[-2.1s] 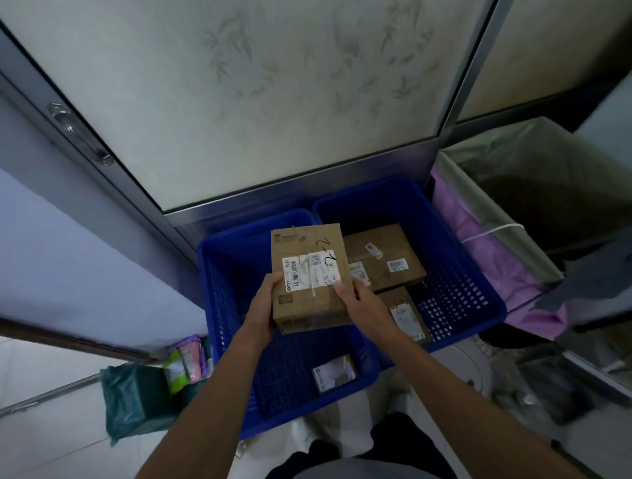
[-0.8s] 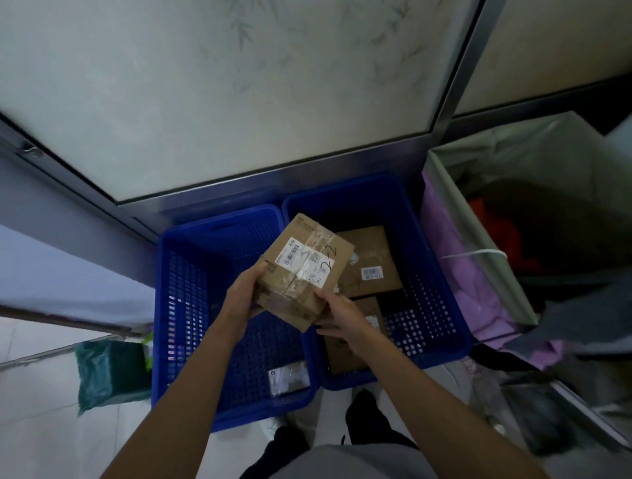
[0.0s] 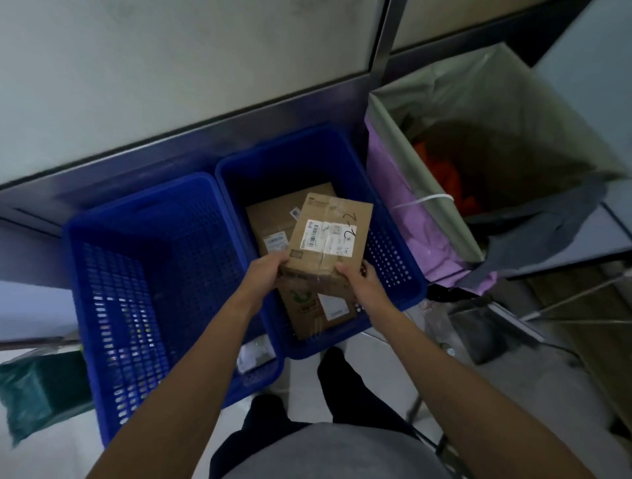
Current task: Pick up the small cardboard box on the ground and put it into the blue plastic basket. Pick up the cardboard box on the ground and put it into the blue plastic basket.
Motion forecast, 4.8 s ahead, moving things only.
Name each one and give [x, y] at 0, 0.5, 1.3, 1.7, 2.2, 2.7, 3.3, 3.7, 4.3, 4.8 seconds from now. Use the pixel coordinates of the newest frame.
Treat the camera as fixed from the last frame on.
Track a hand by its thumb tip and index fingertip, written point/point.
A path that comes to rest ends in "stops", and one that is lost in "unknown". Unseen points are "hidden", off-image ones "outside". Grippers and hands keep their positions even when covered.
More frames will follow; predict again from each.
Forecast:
brown cardboard box marked 2-2: [329, 242] [357, 253] [358, 275] stops
left hand: [287, 256]/[297, 260] [335, 281]/[336, 280] [353, 295]/[350, 299] [348, 285]/[345, 294] [347, 279]/[343, 286] [332, 274]/[330, 281] [232, 366]/[232, 384] outside outside outside
right hand: [339, 265]/[355, 259] [364, 266]/[383, 250] [373, 276]/[390, 267] [365, 278]/[375, 255] [359, 291]/[361, 277] [351, 292]/[358, 286] [282, 355]/[292, 346] [190, 478]/outside outside outside

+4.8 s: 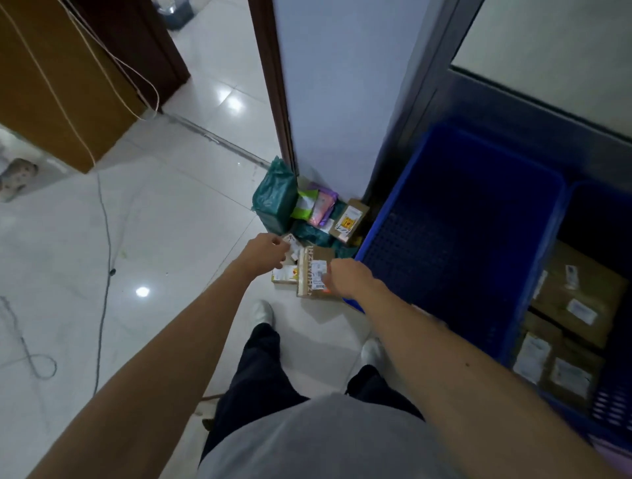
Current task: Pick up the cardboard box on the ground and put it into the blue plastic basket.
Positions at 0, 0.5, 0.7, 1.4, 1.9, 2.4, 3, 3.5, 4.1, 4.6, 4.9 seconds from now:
ZHUANZHUAN cardboard box with orange patch: [316, 272] [316, 272] [316, 272] [317, 274] [316, 268] [312, 230] [338, 130] [482, 124] [612, 247] outside outside
left hand: [287, 243]/[285, 251] [273, 246]/[274, 253] [281, 256]/[285, 260] [305, 275]/[305, 272] [301, 272]/[306, 266] [288, 227]/[295, 219] [292, 126]/[313, 114] [421, 137]/[448, 121] [548, 198]/[605, 204] outside outside
right hand: [328, 274]/[335, 282] [294, 263]/[300, 270] [303, 269]/[306, 271] [332, 265]/[334, 276] [323, 257]/[331, 268] [310, 224]/[320, 235] [360, 134]/[375, 117] [524, 136]/[570, 98] [577, 267]/outside outside outside

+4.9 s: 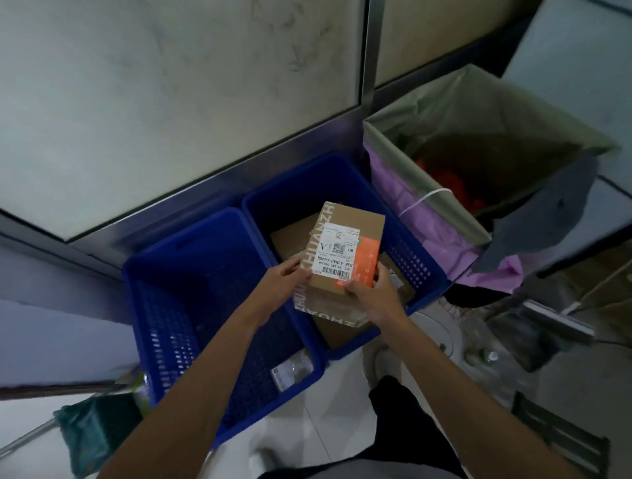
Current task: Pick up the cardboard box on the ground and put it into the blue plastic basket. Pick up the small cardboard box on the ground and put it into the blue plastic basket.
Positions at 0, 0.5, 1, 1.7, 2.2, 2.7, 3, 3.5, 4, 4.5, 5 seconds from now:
ZHUANZHUAN cardboard box with orange patch: [341, 262] [354, 267] [352, 300] [350, 308] [350, 321] [350, 310] stops
left hand: [312, 270]/[311, 258] [337, 257]/[335, 254] [322, 292]/[325, 282] [323, 299]/[323, 289] [325, 310]/[322, 299] [331, 302]/[323, 280] [316, 306]/[296, 283] [238, 381]/[223, 371] outside outside outside
right hand: [343, 280]/[364, 260] [365, 274]/[374, 260] [349, 309]/[350, 313] [371, 287]/[375, 282] [376, 307]/[385, 305] [364, 284]/[368, 291] [340, 280]/[352, 286] [276, 348]/[293, 349] [177, 460]/[184, 470] outside outside

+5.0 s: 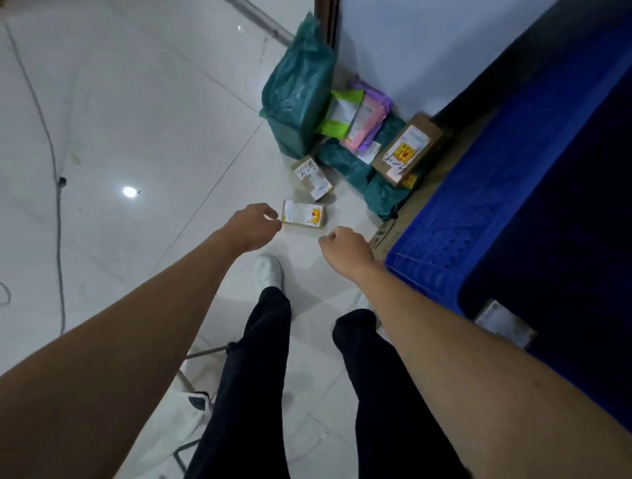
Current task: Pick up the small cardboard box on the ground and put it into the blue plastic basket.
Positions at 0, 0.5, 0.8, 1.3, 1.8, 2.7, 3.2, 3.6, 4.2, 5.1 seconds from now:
small box with white label and yellow-red sticker: [303, 213] [303, 213] [304, 212] [300, 214] [314, 162] hidden hidden outside outside [520, 295]
left hand: [278, 224]/[278, 219] [282, 223]/[282, 226] [292, 220]/[289, 215] [287, 215]/[284, 218] [264, 167]/[278, 162] unknown
right hand: [328, 239]/[330, 251] [317, 220]/[331, 219] [313, 218]/[321, 218] [308, 220]/[319, 223] [327, 180]/[341, 197] unknown

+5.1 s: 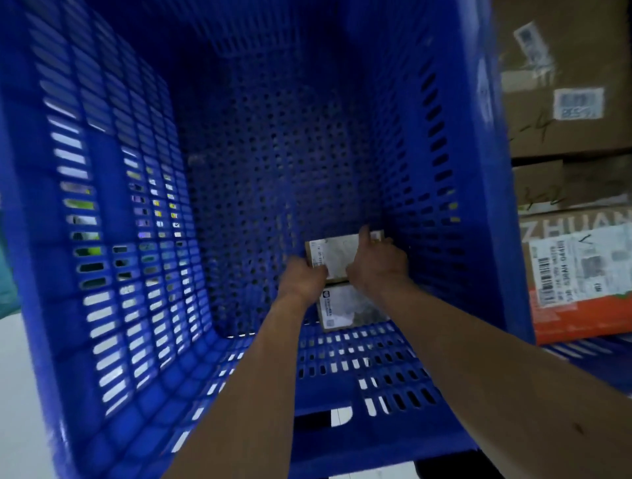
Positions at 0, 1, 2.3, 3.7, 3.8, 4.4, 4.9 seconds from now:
small cardboard box marked 3-4: [126, 301] [126, 301] [126, 301] [118, 299] [127, 297] [118, 300] outside
left hand: [325, 269]/[320, 267] [322, 348]/[307, 319] unknown
right hand: [355, 262]/[367, 221] [614, 269]/[560, 208] unknown

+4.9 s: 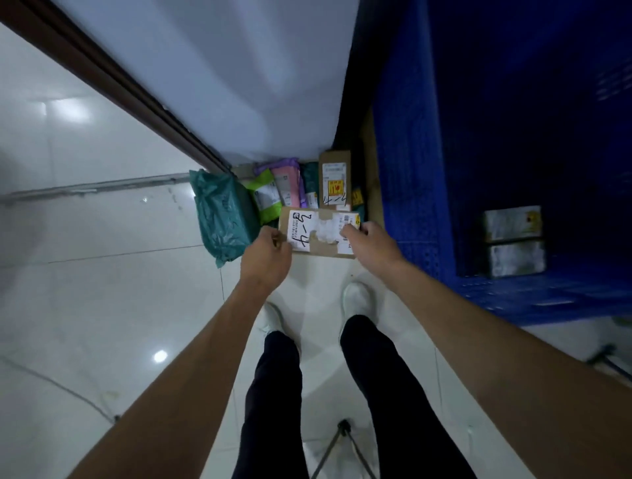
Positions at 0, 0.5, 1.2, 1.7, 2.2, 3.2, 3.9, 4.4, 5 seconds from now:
small cardboard box marked 3-4: [319, 232] [448, 219] outside outside outside [529, 181] [522, 189] [550, 191] [550, 191]
left hand: [284, 240]/[278, 235] [404, 211]/[368, 214] outside/[577, 234] outside outside [514, 189]/[506, 191] [508, 203]/[482, 199] [581, 194]/[547, 172] outside/[625, 223]
right hand: [343, 227]/[349, 238] [535, 199]/[491, 230] outside outside outside [554, 191]/[549, 154] [525, 196]/[534, 181] [629, 232]/[609, 219] outside

